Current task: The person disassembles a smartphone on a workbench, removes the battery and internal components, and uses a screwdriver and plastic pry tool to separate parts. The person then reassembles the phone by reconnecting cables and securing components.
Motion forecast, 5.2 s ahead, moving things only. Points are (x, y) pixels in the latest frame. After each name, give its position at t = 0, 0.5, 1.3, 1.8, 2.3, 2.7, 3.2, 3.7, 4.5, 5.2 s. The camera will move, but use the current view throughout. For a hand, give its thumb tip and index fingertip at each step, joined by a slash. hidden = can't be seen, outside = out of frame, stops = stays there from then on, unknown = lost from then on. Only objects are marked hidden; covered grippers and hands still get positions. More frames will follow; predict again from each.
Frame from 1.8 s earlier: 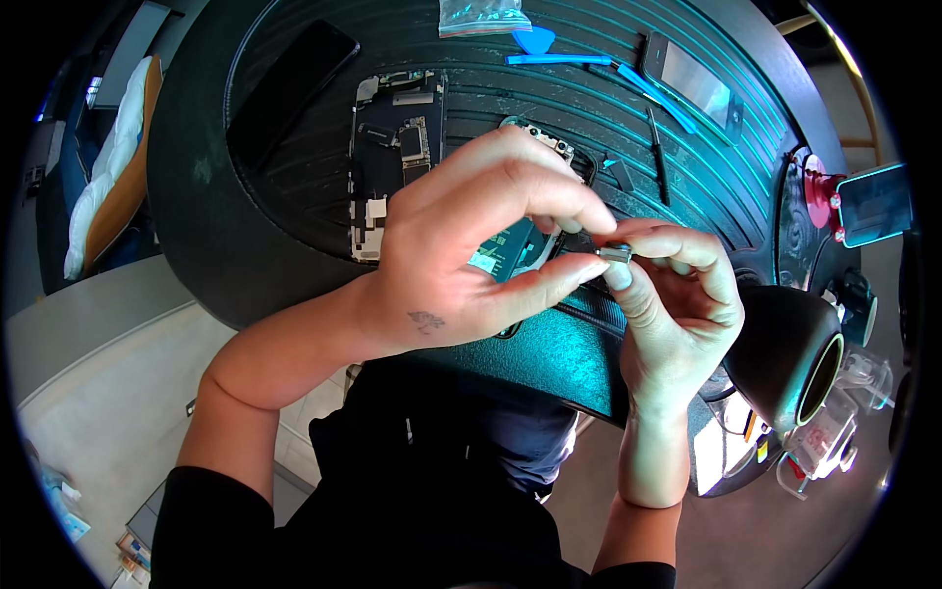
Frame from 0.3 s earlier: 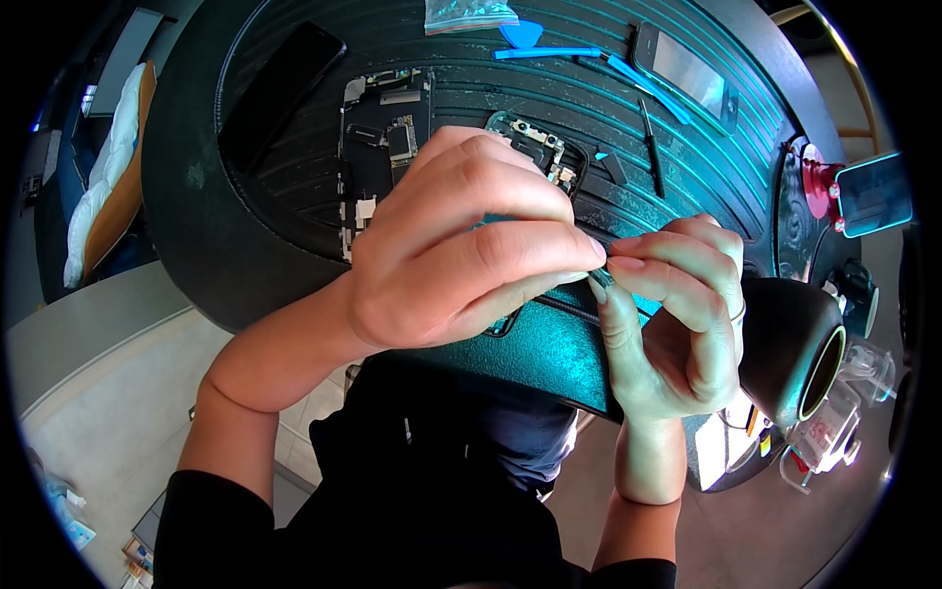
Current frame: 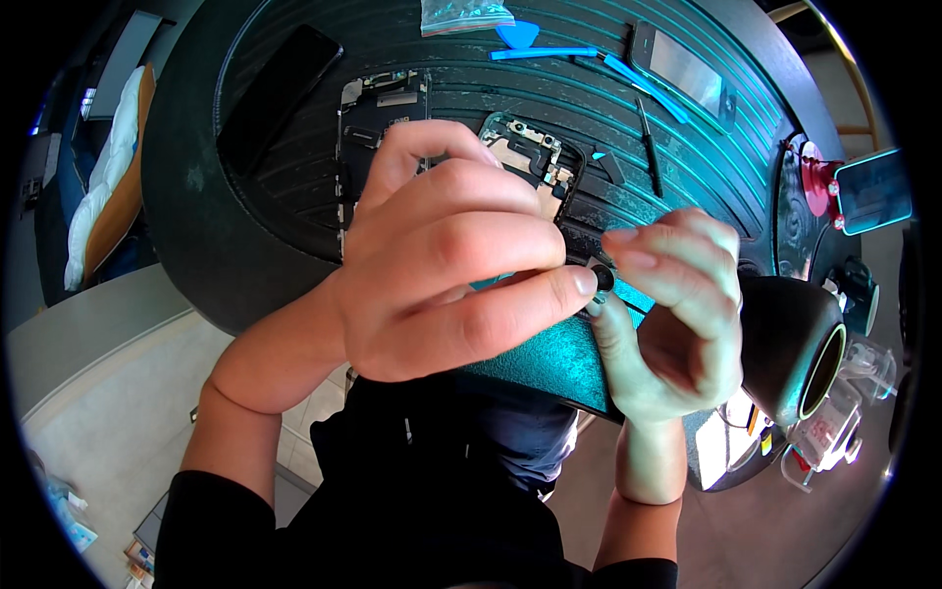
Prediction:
small phone camera module: (599, 278) (607, 270) (598, 241) (594, 224) (595, 221) (595, 219) (583, 222) (570, 238) (580, 155) (574, 201)
left hand: (538, 278)/(582, 285) (538, 257)/(576, 260) (567, 267)/(567, 224) (565, 241)/(565, 209) (569, 253)/(547, 255) (572, 218)/(561, 212) (558, 214)/(559, 214) (558, 226)/(557, 223) (511, 264)/(535, 121) (535, 212)/(547, 173)
right hand: (575, 295)/(631, 249) (625, 263)/(618, 245) (651, 246)/(616, 234) (636, 248)/(604, 228) (566, 279)/(578, 250) (601, 236)/(622, 210) (611, 225)/(609, 198) (584, 248)/(593, 216) (593, 159)/(599, 146) (579, 213)/(595, 191)

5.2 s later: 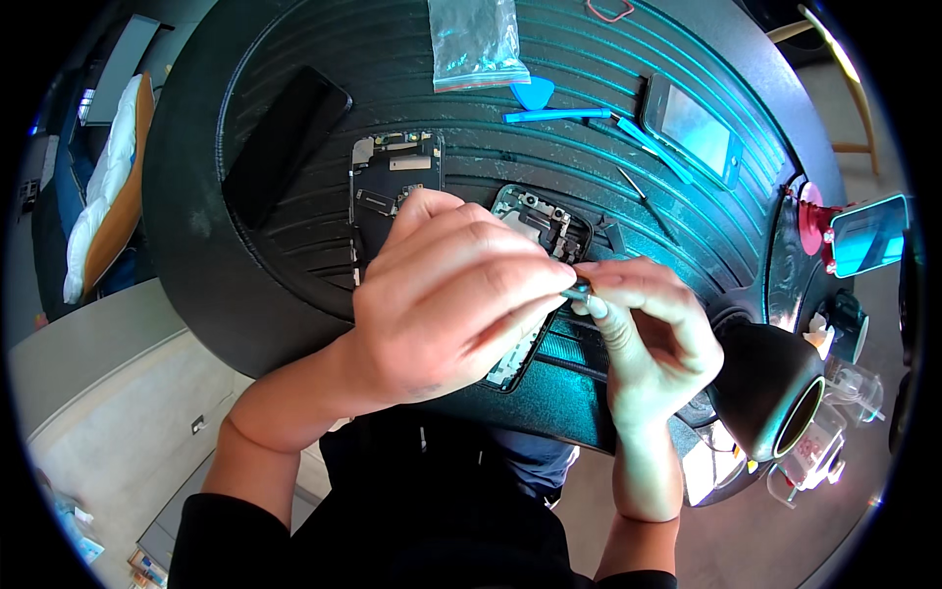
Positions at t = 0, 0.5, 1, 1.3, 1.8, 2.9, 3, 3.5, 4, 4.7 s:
small phone camera module: (578, 290) (614, 234) (599, 228) (608, 240) (609, 248) (613, 261) (614, 263) (612, 255) (613, 257) (595, 250)
open phone chassis with battery: (518, 283) (518, 283) (530, 269) (529, 273) (534, 266) (540, 268) (540, 269) (542, 273) (543, 275) (538, 285)
left hand: (541, 294)/(556, 273) (532, 279)/(512, 223) (525, 320)/(518, 174) (513, 321)/(523, 170) (514, 321)/(529, 171) (526, 319)/(528, 189) (526, 319)/(529, 189) (518, 325)/(536, 194) (517, 328)/(538, 196) (529, 355)/(569, 222)
right hand: (582, 297)/(598, 281) (631, 250)/(648, 233) (607, 232)/(613, 218) (616, 248)/(626, 234) (616, 259)/(634, 254) (622, 278)/(640, 259) (620, 279)/(640, 262) (624, 275)/(644, 249) (627, 272)/(637, 246) (606, 265)/(619, 239)

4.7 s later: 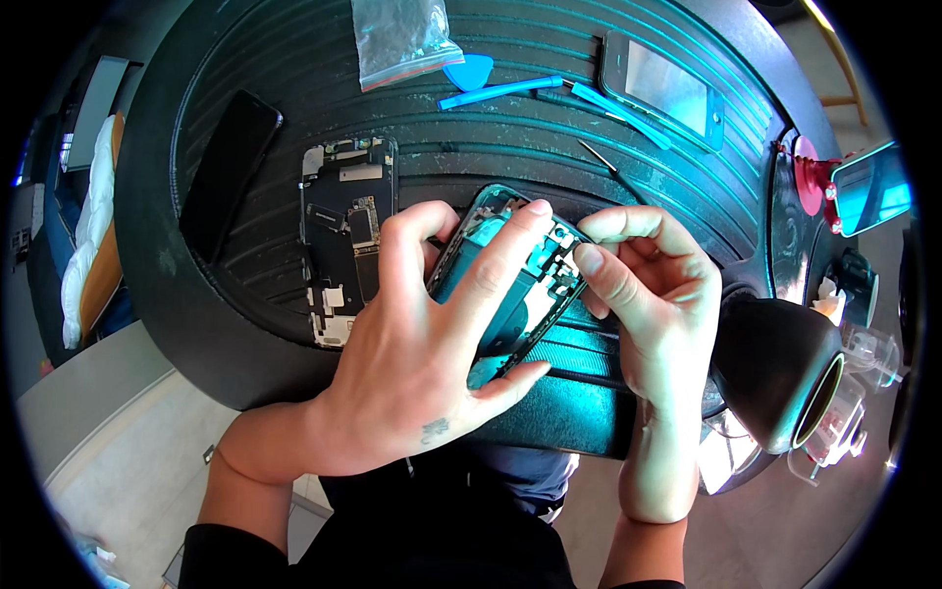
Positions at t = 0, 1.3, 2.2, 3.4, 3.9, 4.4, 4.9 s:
small phone camera module: (562, 239) (539, 284) (533, 268) (527, 266) (525, 271) (530, 270) (530, 282)
open phone chassis with battery: (500, 287) (476, 349) (474, 339) (464, 341) (465, 342) (469, 343) (468, 350)
left hand: (504, 365)/(523, 210) (530, 292)/(528, 268) (517, 281)/(501, 245) (516, 286)/(496, 248) (514, 290)/(493, 254) (518, 291)/(494, 256) (512, 291)/(496, 267)
right hand: (577, 255)/(590, 222) (551, 293)/(568, 242) (547, 298)/(548, 280) (544, 326)/(548, 303) (568, 290)/(572, 261) (542, 288)/(555, 266) (538, 289)/(563, 285)

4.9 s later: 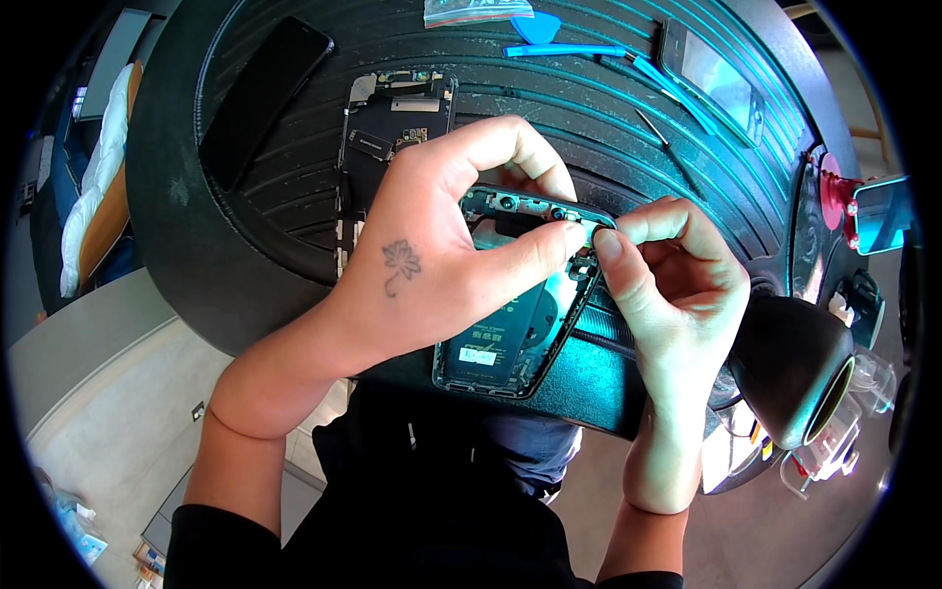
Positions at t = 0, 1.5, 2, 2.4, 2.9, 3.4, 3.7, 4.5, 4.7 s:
left hand: (571, 238)/(557, 211) (573, 252)/(562, 212) (574, 255)/(564, 205) (553, 250)/(562, 199) (554, 242)/(560, 210) (557, 233)/(563, 202) (562, 233)/(565, 201) (561, 242)/(574, 197) (559, 236)/(574, 210)
right hand: (594, 240)/(619, 240) (595, 250)/(614, 238) (599, 255)/(615, 236) (595, 250)/(615, 234) (595, 260)/(614, 242) (609, 237)/(603, 230) (607, 240)/(604, 235) (626, 222)/(598, 230) (621, 224)/(594, 230)

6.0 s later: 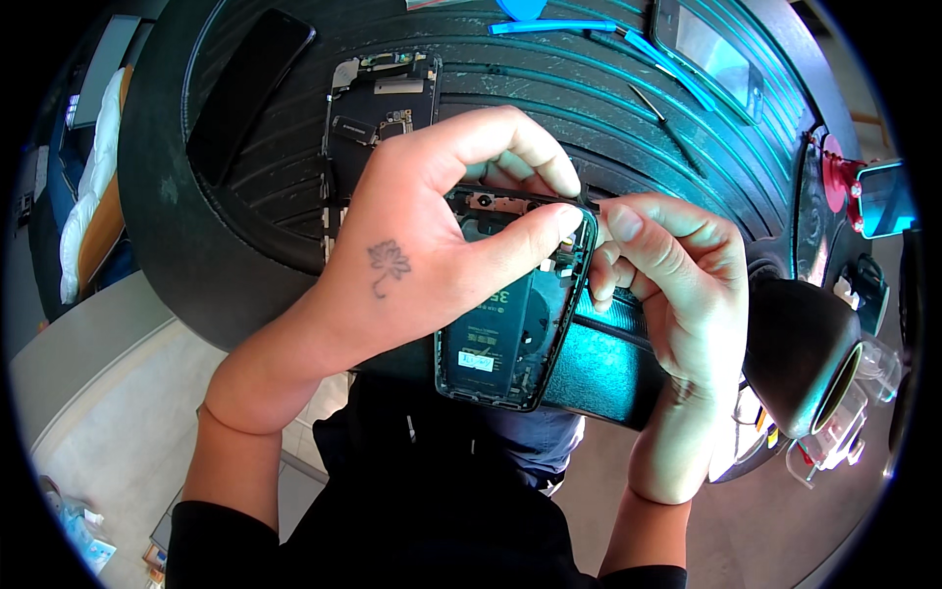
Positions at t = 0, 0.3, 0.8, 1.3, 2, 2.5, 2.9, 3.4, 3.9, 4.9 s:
open phone chassis with battery: (509, 300) (510, 295) (509, 299) (515, 299) (510, 305) (516, 298) (509, 277) (452, 310) (464, 314) (540, 304)
left hand: (562, 219)/(565, 191) (564, 215)/(564, 191) (556, 221)/(560, 195) (554, 224)/(558, 190) (549, 224)/(554, 204) (554, 206)/(559, 181) (522, 127)/(530, 103) (506, 154)/(509, 125) (519, 149)/(551, 149) (560, 184)/(551, 149)
right hand: (612, 218)/(590, 208) (614, 217)/(593, 204) (593, 239)/(590, 207) (606, 224)/(592, 202) (582, 233)/(587, 219) (587, 224)/(586, 229) (558, 321)/(561, 274) (595, 249)/(643, 221) (576, 232)/(618, 212) (575, 266)/(583, 204)

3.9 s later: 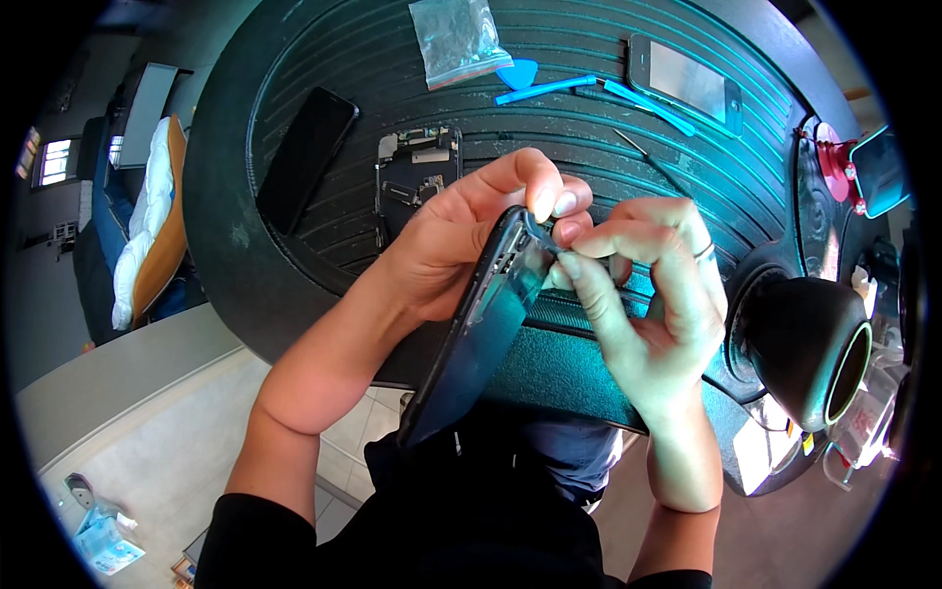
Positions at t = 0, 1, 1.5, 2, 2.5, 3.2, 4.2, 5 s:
small phone camera module: hidden hidden (567, 230) (577, 233) (578, 237) (577, 235) (554, 205) (572, 233)
open phone chassis with battery: (481, 324) (536, 315) (534, 306) (537, 309) (541, 309) (541, 315) (541, 315) (531, 308)
left hand: (507, 206)/(533, 201) (540, 226)/(537, 200) (550, 226)/(551, 199) (559, 234)/(565, 198) (557, 249)/(560, 199) (557, 246)/(584, 222) (542, 227)/(542, 188) (557, 244)/(565, 219)
right hand: (569, 260)/(591, 240) (563, 285)/(567, 238) (579, 242)/(575, 220) (579, 238)/(582, 229) (584, 235)/(589, 230) (599, 229)/(581, 221) (608, 234)/(592, 223) (602, 236)/(602, 226)

